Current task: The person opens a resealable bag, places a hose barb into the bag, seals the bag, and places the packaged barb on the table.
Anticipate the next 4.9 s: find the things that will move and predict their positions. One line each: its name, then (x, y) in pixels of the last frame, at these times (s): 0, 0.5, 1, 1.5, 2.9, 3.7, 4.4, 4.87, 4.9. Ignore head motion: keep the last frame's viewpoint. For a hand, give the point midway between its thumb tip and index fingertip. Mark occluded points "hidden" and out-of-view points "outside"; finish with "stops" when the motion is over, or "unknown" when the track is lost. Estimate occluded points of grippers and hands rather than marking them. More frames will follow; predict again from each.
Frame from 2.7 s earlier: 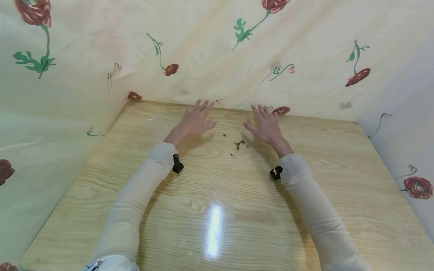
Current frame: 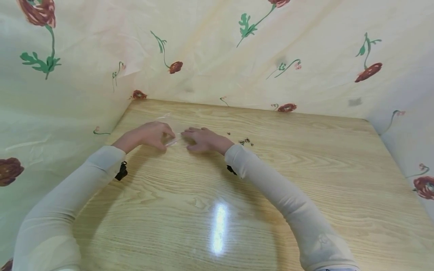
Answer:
clear resealable plastic bag: (170, 131) (176, 131) (182, 133) (186, 134) (204, 128) (225, 113) (231, 118) stops
left hand: (176, 143) (184, 145) (188, 146) (192, 147) (201, 127) (225, 109) (234, 111) stops
right hand: (191, 140) (196, 141) (201, 142) (204, 143) (220, 130) (237, 117) (241, 121) stops

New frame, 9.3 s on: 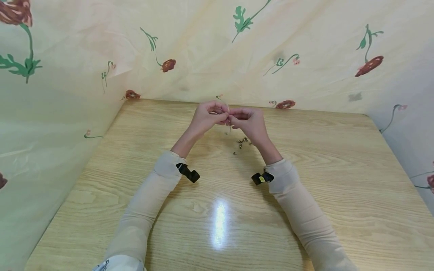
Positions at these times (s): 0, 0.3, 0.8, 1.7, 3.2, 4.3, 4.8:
left hand: (236, 113) (235, 114) (234, 114) (233, 115) (229, 118) (243, 121) (240, 121)
right hand: (235, 114) (235, 115) (234, 117) (236, 117) (243, 120) stops

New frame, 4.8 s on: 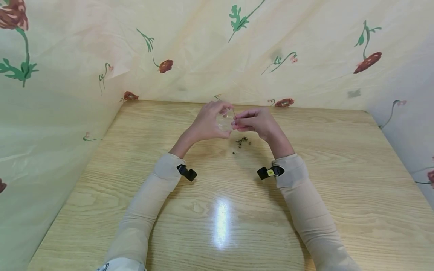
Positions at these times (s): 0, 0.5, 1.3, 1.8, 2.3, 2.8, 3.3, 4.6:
left hand: (239, 120) (239, 124) (236, 126) stops
right hand: (242, 120) (242, 124) (247, 128) (255, 133) (258, 138) (257, 141) (257, 143) (258, 146)

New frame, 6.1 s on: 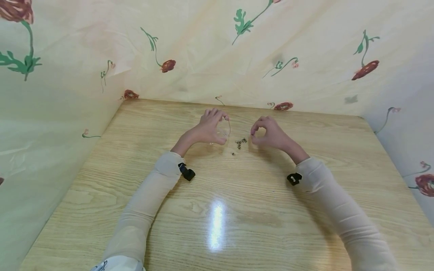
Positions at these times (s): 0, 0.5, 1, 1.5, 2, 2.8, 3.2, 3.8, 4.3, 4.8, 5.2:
small metal hose barb: (252, 136) (251, 125) (246, 119) (240, 122) (235, 124) (231, 127) (230, 128) (213, 138) (198, 146) stops
right hand: (260, 136) (259, 126) (254, 119) (248, 122) (242, 125) (239, 128) (238, 129) (238, 128) (240, 126) (244, 129) (245, 135)

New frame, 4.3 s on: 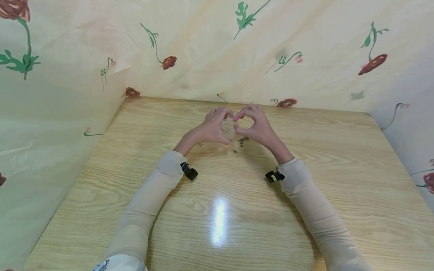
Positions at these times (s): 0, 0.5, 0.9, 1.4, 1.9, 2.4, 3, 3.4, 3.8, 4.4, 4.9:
small metal hose barb: (235, 151) (235, 151) (235, 151) (235, 151) (235, 151) (235, 151) (236, 153) (236, 153) (237, 153) (237, 152) (239, 141)
right hand: (243, 124) (246, 126) (248, 133) (247, 143) (245, 150) (244, 153) (244, 155) (244, 154) (245, 153) (246, 152) (248, 145)

